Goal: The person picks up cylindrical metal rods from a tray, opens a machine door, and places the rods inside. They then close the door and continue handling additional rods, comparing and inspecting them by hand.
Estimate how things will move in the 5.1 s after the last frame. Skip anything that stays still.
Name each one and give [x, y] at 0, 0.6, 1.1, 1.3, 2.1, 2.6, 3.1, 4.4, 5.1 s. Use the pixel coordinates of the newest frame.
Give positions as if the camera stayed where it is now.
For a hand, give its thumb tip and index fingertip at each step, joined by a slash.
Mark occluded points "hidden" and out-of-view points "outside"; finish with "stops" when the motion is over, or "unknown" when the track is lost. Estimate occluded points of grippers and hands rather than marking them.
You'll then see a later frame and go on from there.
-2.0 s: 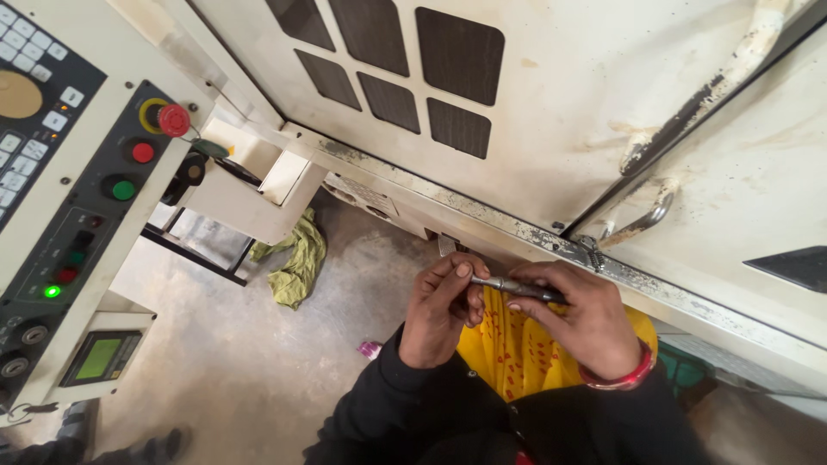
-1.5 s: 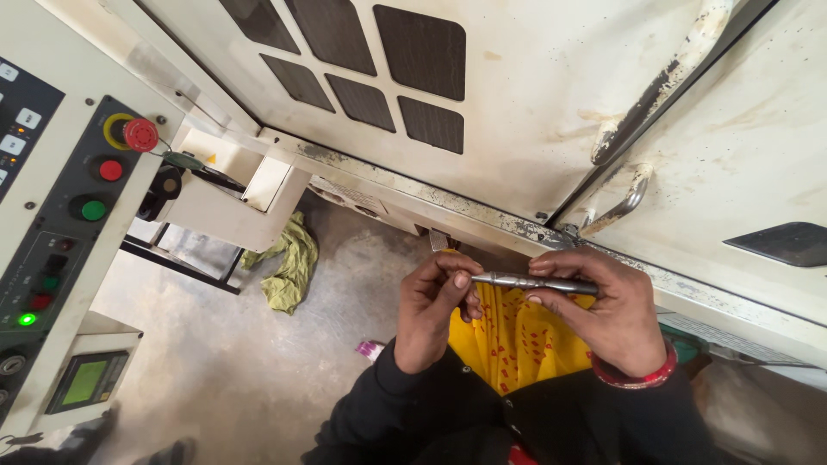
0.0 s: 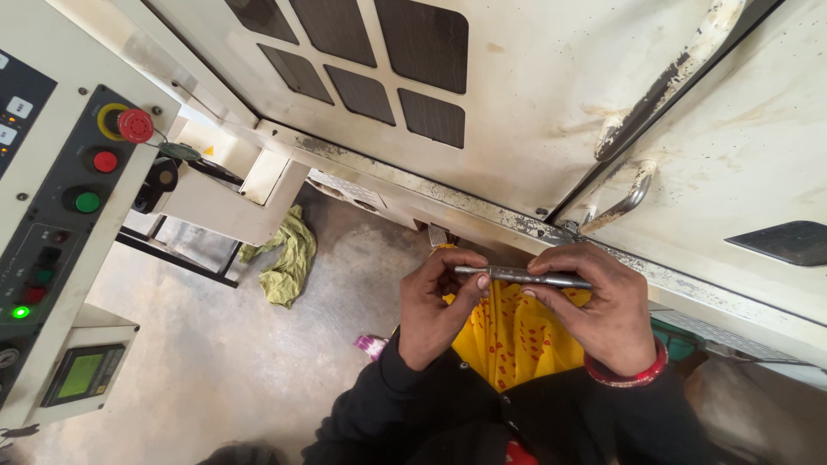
cylindrical steel rod: [522, 275] [520, 284] [521, 274] [523, 274] [517, 276] [521, 275] [519, 274] [512, 281] [708, 186]
left hand: [484, 278]/[479, 263] [495, 292]/[492, 274] [502, 295]/[505, 282] [505, 296]/[509, 283] [504, 294]/[507, 283] [500, 293]/[509, 284] [500, 294]/[507, 278] [501, 294]/[503, 273] [549, 302]/[542, 238]
right hand: [528, 291]/[538, 267] [525, 295]/[530, 265] [531, 286]/[532, 235] [529, 289]/[531, 238] [519, 285]/[525, 244] [530, 279]/[525, 227] [524, 281]/[521, 243] [507, 293]/[504, 264] [717, 187]/[701, 160]

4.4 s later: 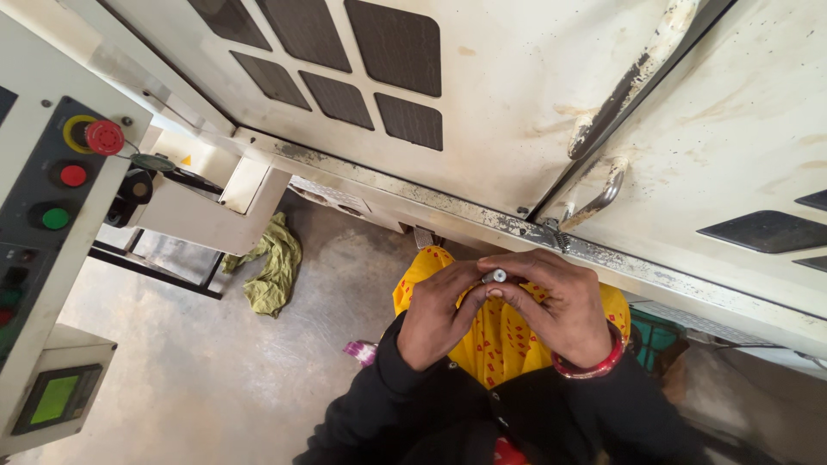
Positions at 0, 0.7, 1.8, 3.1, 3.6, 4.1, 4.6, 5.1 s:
cylindrical steel rod: [498, 278] [679, 176] [643, 139] [652, 138] [657, 138] [657, 141] [678, 220] [705, 202]
left hand: [488, 290]/[488, 270] [534, 296]/[524, 234] [476, 264]/[484, 266] [492, 274]/[488, 242] [532, 188]/[535, 160] [527, 198]/[524, 170] [616, 134]/[616, 72] [627, 141]/[623, 75]
right hand: [493, 289]/[489, 261] [686, 177]/[671, 151] [635, 152]/[625, 140] [652, 155]/[624, 151] [658, 151]/[636, 138] [668, 155]/[632, 141] [720, 219]/[665, 190] [700, 201]/[656, 176]

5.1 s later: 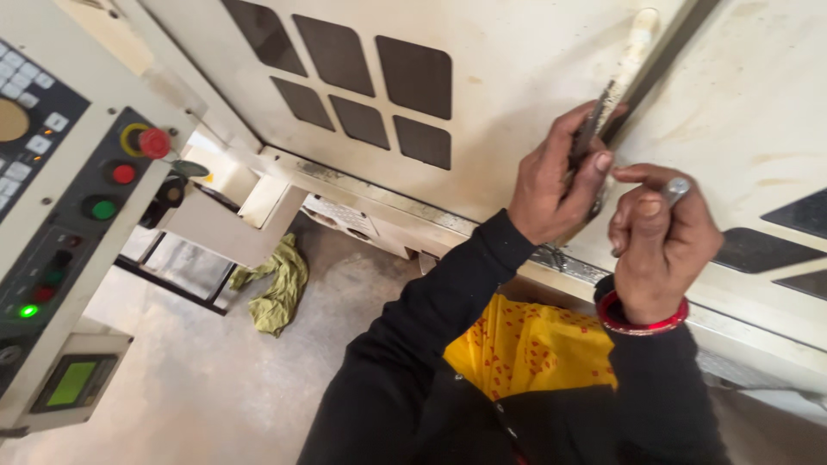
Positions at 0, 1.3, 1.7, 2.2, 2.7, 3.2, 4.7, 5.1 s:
cylindrical steel rod: [662, 200] [650, 187] [656, 184] stops
left hand: [603, 153]/[597, 101] [625, 141]/[613, 93] [627, 140]/[615, 94] [627, 139]/[615, 89] [624, 140]/[611, 94] [619, 141]/[606, 97] [627, 139]/[610, 98] [626, 139]/[613, 92]
right hand: [655, 196]/[626, 182] [634, 182]/[628, 167] [637, 180]/[627, 149] [635, 186]/[629, 165] [635, 186]/[628, 166] [634, 190]/[627, 171] [633, 182]/[624, 152] [632, 186]/[631, 153]

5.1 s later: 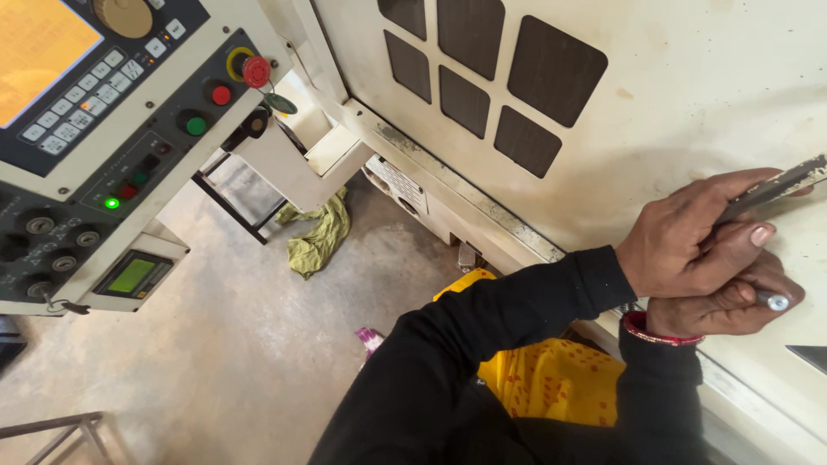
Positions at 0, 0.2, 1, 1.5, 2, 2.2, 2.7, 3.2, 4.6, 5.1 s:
cylindrical steel rod: [768, 300] [766, 300] [727, 313] [703, 319] [661, 361] [624, 352] [585, 369] [587, 391] [570, 390] [565, 380]
left hand: [753, 236]/[757, 180] [753, 236]/[753, 181] [714, 240]/[723, 189] [707, 243]/[711, 188] [637, 279]/[651, 221] [609, 341]/[627, 311] [580, 349]/[594, 331] [577, 395]/[597, 359] [588, 419]/[618, 384] [578, 384]/[599, 375]
right hand: [742, 288]/[749, 247] [741, 285]/[741, 248] [705, 304]/[699, 278] [686, 307]/[684, 279] [642, 344]/[641, 326] [608, 346]/[620, 330] [561, 384]/[590, 363] [574, 396]/[603, 374] [566, 386]/[589, 364] [581, 374]/[597, 350]

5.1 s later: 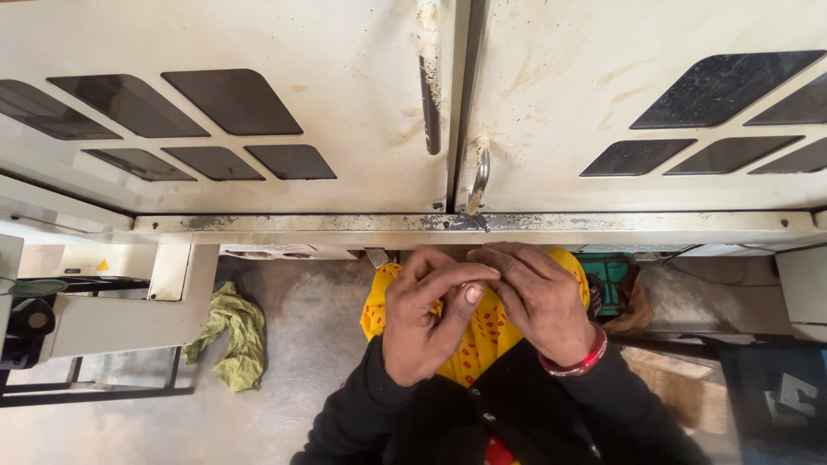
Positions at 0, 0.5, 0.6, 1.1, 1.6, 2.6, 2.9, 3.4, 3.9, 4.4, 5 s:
cylindrical steel rod: [476, 292] [476, 290] [476, 290] [471, 290] [562, 287] outside outside outside [645, 341] [517, 322] [522, 276]
cylindrical steel rod: hidden hidden hidden hidden hidden hidden hidden hidden [638, 329] [544, 288] [508, 284]
left hand: [480, 288]/[489, 270] [467, 282]/[492, 275] [468, 286]/[493, 277] [452, 280]/[466, 272] [399, 156]/[385, 141] [365, 149]/[325, 127] [355, 152]/[299, 126] [368, 149]/[338, 127] [388, 177]/[341, 137] [499, 285]/[517, 293] [507, 285]/[514, 266]
right hand: [489, 276]/[483, 250] [495, 273]/[483, 248] [497, 273]/[482, 248] [480, 291]/[472, 265] [564, 295]/[572, 284] outside outside outside [677, 322]/[665, 313] [538, 315]/[529, 294] [527, 286]/[534, 260]

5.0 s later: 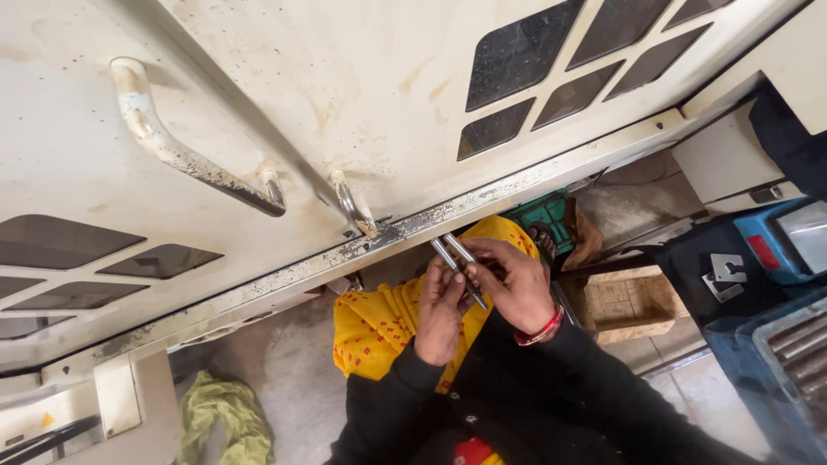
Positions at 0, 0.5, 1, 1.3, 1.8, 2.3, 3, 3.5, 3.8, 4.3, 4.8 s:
cylindrical steel rod: [468, 260] [453, 273] [443, 274] [446, 279] [469, 312] [451, 299] [436, 290] [439, 292] [453, 302] [654, 265] hidden
cylindrical steel rod: [459, 273] [449, 290] [436, 280] [436, 287] [458, 322] [439, 307] [422, 298] [427, 299] [443, 307] [648, 269] hidden
left hand: [459, 272]/[458, 252] [447, 270]/[456, 264] [427, 266]/[445, 255] [440, 285]/[446, 258] [460, 323]/[465, 291] [442, 311]/[446, 281] [381, 286]/[412, 257] [403, 289]/[426, 265] [433, 297]/[439, 266] [300, 227]/[196, 224] [286, 232]/[209, 220]
right hand: [475, 268]/[472, 241] [461, 281]/[454, 253] [458, 301]/[453, 299] [461, 305]/[456, 299] [453, 308]/[432, 295] [454, 307]/[443, 289] [464, 311]/[458, 285] [460, 320]/[456, 292] [468, 329]/[465, 320] [672, 289]/[675, 270] outside

